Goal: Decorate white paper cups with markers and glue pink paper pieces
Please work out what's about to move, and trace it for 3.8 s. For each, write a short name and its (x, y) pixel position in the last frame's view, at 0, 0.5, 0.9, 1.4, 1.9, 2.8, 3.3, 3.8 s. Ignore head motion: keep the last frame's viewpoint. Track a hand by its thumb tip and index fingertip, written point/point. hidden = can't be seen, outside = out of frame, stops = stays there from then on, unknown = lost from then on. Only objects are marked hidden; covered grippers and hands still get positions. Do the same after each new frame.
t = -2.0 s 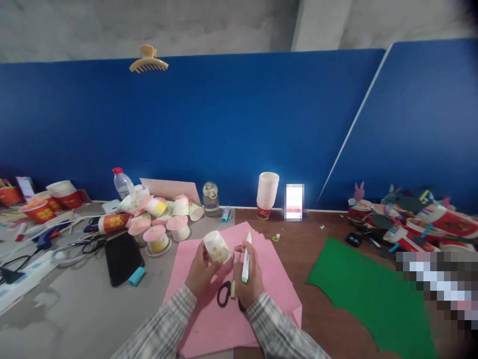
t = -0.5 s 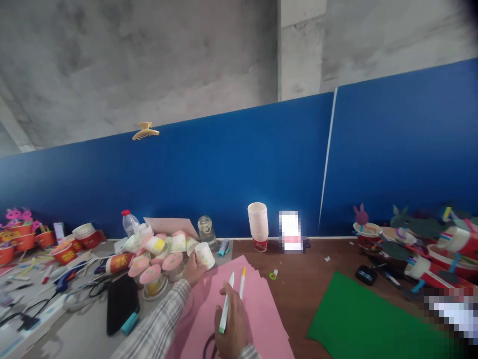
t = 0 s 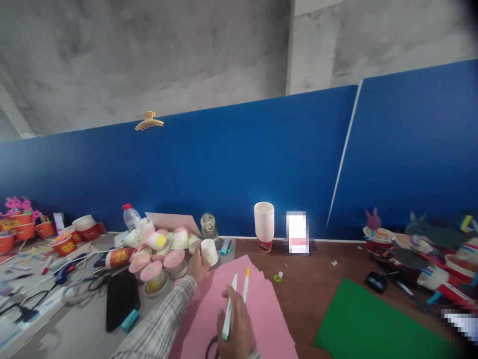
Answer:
white marker with green end: (229, 308) (229, 308) (231, 306) (253, 294) (258, 288) (234, 319) (231, 322) (228, 325)
black-handled scissors: (217, 344) (217, 344) (217, 344) (227, 343) (225, 337) (215, 342) stops
pale yellow-green marker cap: hidden hidden hidden hidden hidden (199, 290) (204, 297) (208, 306)
left hand: (210, 264)/(204, 243) (203, 272)/(200, 251) (200, 293)/(206, 293) (226, 341)/(222, 328) (229, 344)/(232, 341) (201, 289)/(205, 284) (201, 290)/(209, 292) (206, 298)/(212, 303)
right hand: (223, 307)/(226, 286) (223, 309)/(226, 286) (224, 309)/(226, 287) (245, 294)/(248, 274) (251, 287)/(255, 268) (229, 311)/(222, 300) unknown

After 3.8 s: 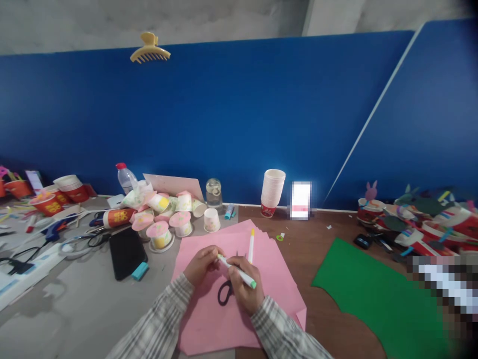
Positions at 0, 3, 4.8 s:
white marker with green end: (239, 272) (208, 257) (208, 257)
white marker with yellow end: (251, 246) (238, 254) (252, 262)
pale yellow-green marker cap: (220, 257) hidden (207, 252)
left hand: (218, 250)/(222, 256) (220, 257)/(224, 261) (237, 277)/(243, 267)

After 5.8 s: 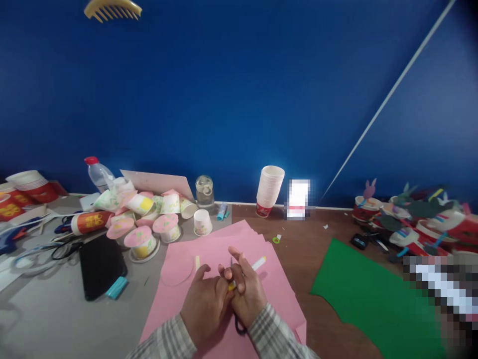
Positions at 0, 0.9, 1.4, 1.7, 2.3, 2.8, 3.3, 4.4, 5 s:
white marker with yellow end: (249, 271) (242, 267) (241, 268) (240, 268) (236, 269) stops
yellow marker cap: (232, 285) (234, 273) (243, 251) (243, 249) (244, 245) (243, 244) (243, 250) stops
pink paper circle: (178, 268) (178, 268) (178, 268) (178, 268) (178, 268) (174, 273) (197, 282) (222, 265) (215, 270)
left hand: (230, 291)/(236, 288) (216, 283)/(219, 288) (207, 277)/(214, 282) (198, 260)/(201, 258) (182, 258)/(184, 245) (172, 250)/(173, 240) (192, 254)/(190, 244) (203, 262)/(208, 255) (218, 274)/(215, 265)
right hand: (245, 253)/(233, 250) (260, 251)/(235, 258) (231, 269)/(233, 257) unknown

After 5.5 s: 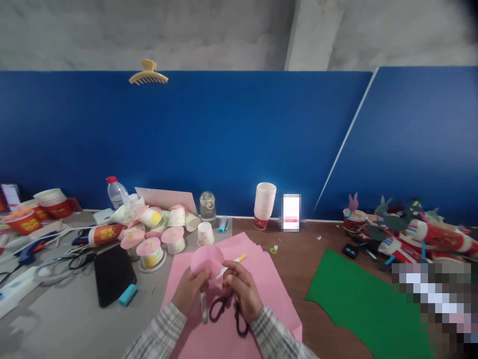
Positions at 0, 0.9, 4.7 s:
pink paper circle: (207, 261) (210, 271) (216, 270)
blue glue stick: (223, 224) (223, 224) (230, 274)
left hand: (210, 270)/(205, 282) (213, 276)/(209, 283) (210, 270)/(209, 256)
right hand: (227, 277)/(224, 265) (220, 267)/(218, 275) (236, 278)/(233, 269)

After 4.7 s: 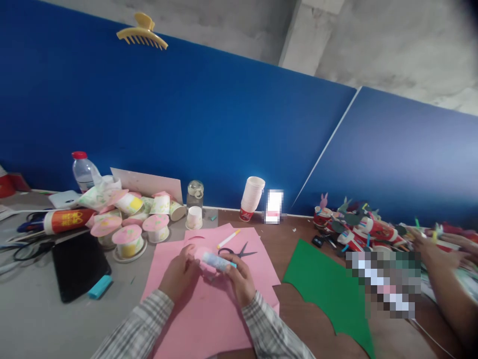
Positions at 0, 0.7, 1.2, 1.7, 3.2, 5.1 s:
blue glue stick: (218, 262) (218, 267) (217, 266) (221, 260) (241, 254) (215, 267)
left hand: (197, 259)/(195, 245) (212, 276)/(213, 265) (202, 263)/(206, 270) (205, 265)/(207, 260) (214, 281)/(210, 257) (213, 276)/(208, 267)
right hand: (225, 265)/(222, 257) (233, 258)/(224, 261) unknown

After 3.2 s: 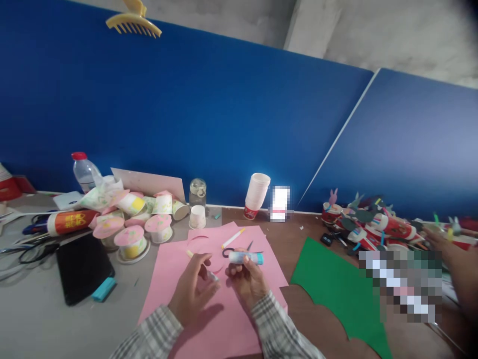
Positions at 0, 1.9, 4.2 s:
blue glue stick: (246, 258) (219, 271) (229, 264)
left hand: (219, 284)/(213, 259) (217, 279)/(212, 269) (207, 281)/(216, 267)

